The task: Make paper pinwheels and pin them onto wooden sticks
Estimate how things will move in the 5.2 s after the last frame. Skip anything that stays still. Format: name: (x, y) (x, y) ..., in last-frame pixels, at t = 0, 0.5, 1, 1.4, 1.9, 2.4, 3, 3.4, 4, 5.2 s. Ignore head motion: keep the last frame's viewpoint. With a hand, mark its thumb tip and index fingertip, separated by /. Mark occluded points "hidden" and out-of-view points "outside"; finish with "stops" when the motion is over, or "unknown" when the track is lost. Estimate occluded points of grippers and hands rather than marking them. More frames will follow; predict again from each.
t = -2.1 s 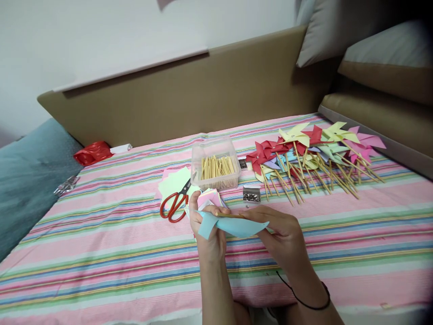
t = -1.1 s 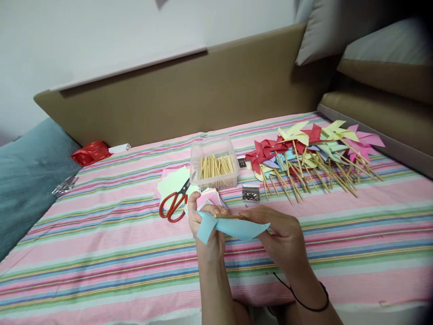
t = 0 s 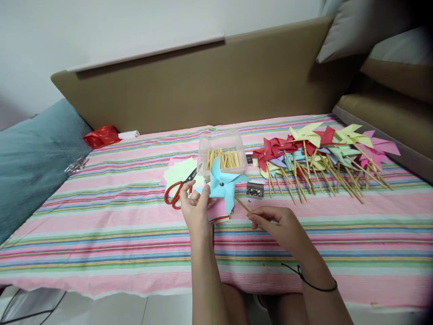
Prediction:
light blue paper pinwheel on a stick: (222, 184) (229, 177) (245, 161) (231, 159) (283, 129) (284, 136) (286, 139) stops
pink paper square with diagonal cuts: (216, 210) (216, 210) (216, 210) (216, 210) (216, 210) (216, 210) (216, 210) (216, 210) (205, 203) (207, 201)
small white labelled box: hidden hidden (207, 198) (207, 198) (207, 198) (207, 198) (207, 198) (208, 199) (208, 199) (189, 197)
left hand: (210, 185)/(195, 183) (229, 188)/(211, 180) (242, 189)/(236, 182) (247, 186)/(242, 183) (254, 197)/(249, 192) (248, 195)/(244, 190) (192, 193)/(186, 193) (214, 202)/(202, 193) (213, 203)/(209, 198) (195, 195)/(189, 194)
right hand: (249, 215)/(248, 222) (249, 212)/(248, 220) (252, 203)/(249, 207) (245, 204)/(243, 213) (300, 162)/(300, 173) (292, 160)/(298, 162) (272, 176)/(270, 189) (228, 201)/(227, 201) (224, 201)/(225, 201) (230, 202)/(235, 201)

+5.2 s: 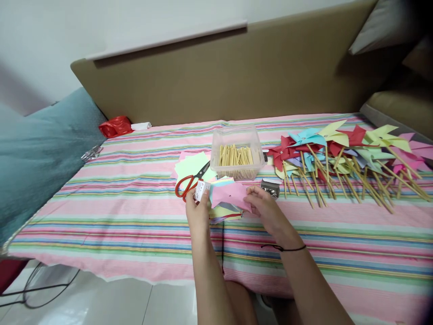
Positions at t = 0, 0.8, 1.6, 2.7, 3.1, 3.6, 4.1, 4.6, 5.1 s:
pink paper square with diagonal cuts: (232, 195) (256, 208) (298, 180) (296, 187) (296, 187) (299, 187) (305, 188) (303, 188) (296, 188)
small white labelled box: (201, 190) (208, 190) (227, 192) (223, 192) stops
left hand: (207, 189)/(200, 187) (213, 191)/(207, 187) (230, 182)/(224, 180) (274, 192)/(261, 181) (274, 191)/(260, 182) (271, 188)/(258, 183) (272, 190)/(262, 184) (271, 188)/(262, 184) (267, 187)/(258, 184)
right hand: (244, 199)/(250, 198) (263, 217)/(274, 213) (290, 196)/(292, 185) (287, 188)/(284, 189) (287, 188)/(286, 188) (289, 186)/(289, 185) (287, 187)/(285, 183) (285, 191)/(283, 187) (292, 187)/(296, 185)

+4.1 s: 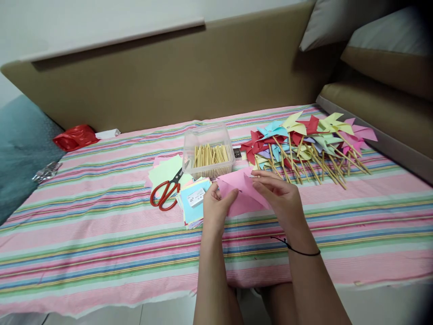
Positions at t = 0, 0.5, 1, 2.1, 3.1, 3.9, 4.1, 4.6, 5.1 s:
left hand: (241, 188)/(233, 183) (239, 187)/(232, 183) (236, 186)/(229, 183) (235, 187)/(228, 183) (235, 188)/(228, 183) (242, 189)/(233, 184) (243, 190)/(233, 185) (243, 191)/(231, 183) (236, 188)/(224, 185)
right hand: (253, 184)/(251, 180) (252, 188)/(249, 184) (258, 183)/(261, 180) (248, 197)/(248, 201) (247, 198)/(249, 200) (240, 195)/(244, 192) (241, 194)/(246, 187) (243, 194)/(254, 166) (241, 190)/(253, 168)

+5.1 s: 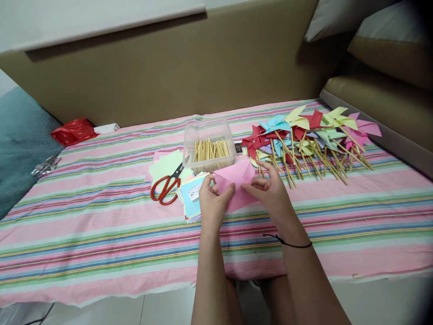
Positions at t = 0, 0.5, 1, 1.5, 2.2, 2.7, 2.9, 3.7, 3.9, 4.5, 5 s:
pink paper square with diagonal cuts: (237, 184) (238, 185) (238, 189) (239, 190) (244, 208) (250, 205) stops
left hand: (237, 182)/(224, 179) (241, 184)/(228, 179) (240, 186)/(230, 180) (239, 188)/(231, 180) (229, 178)/(222, 178) (242, 188)/(233, 179) (242, 188)/(237, 180) (250, 198)/(243, 191) (250, 196)/(242, 192) stops
right hand: (242, 184)/(254, 162) (242, 184)/(255, 162) (243, 185)/(255, 163) (245, 187)/(257, 163) (245, 204)/(246, 175) (247, 201)/(249, 173) (249, 203)/(249, 173) (251, 199)/(253, 172) (250, 199)/(252, 171) (250, 199)/(252, 169) (248, 199)/(250, 174)

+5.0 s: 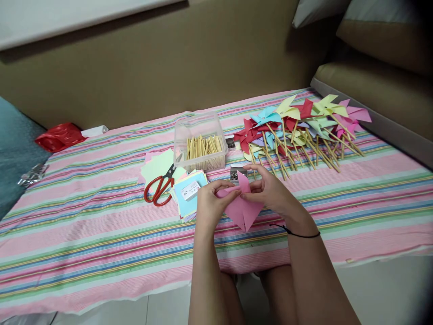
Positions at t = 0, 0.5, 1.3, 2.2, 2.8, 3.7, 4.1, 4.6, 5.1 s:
pink paper square with diagonal cuts: (242, 200) (236, 182) (233, 182) (233, 183) (235, 181) (234, 180) (235, 179) (233, 179) (236, 181)
left hand: (242, 190)/(237, 189) (242, 180)/(225, 172) (237, 180)/(220, 173) (235, 181)/(217, 177) (219, 173)/(210, 175) (236, 175)/(218, 177) (236, 174)/(216, 177) (232, 174)/(212, 177) (238, 179)/(218, 176)
right hand: (241, 195)/(242, 170) (239, 177)/(252, 158) (235, 179)/(248, 157) (236, 180)/(247, 159) (239, 178)/(251, 160) (237, 178)/(248, 160) (238, 178)/(248, 160) (238, 174)/(245, 161) (239, 179)/(251, 160)

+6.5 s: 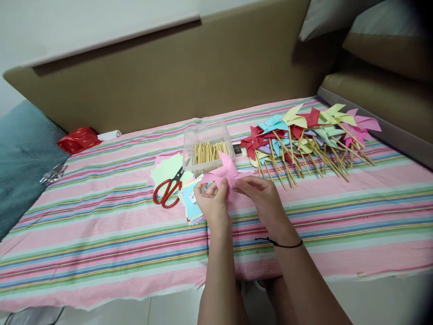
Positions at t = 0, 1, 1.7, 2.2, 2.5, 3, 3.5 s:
pink paper square with diagonal cuts: (227, 178) (231, 177) (235, 177) (244, 190) (245, 192) (224, 185) (224, 183)
left hand: (226, 178)/(206, 184) (231, 178)/(209, 181) (235, 180)/(211, 178) (242, 191)/(226, 182) (244, 193)/(225, 182) (222, 185)/(199, 179) (220, 183)/(211, 180)
right hand: (234, 182)/(235, 184) (235, 180)/(239, 183) (239, 178)/(260, 157) (248, 192)/(256, 165) (247, 194)/(254, 166) (252, 182)/(253, 176) (244, 189)/(244, 192)

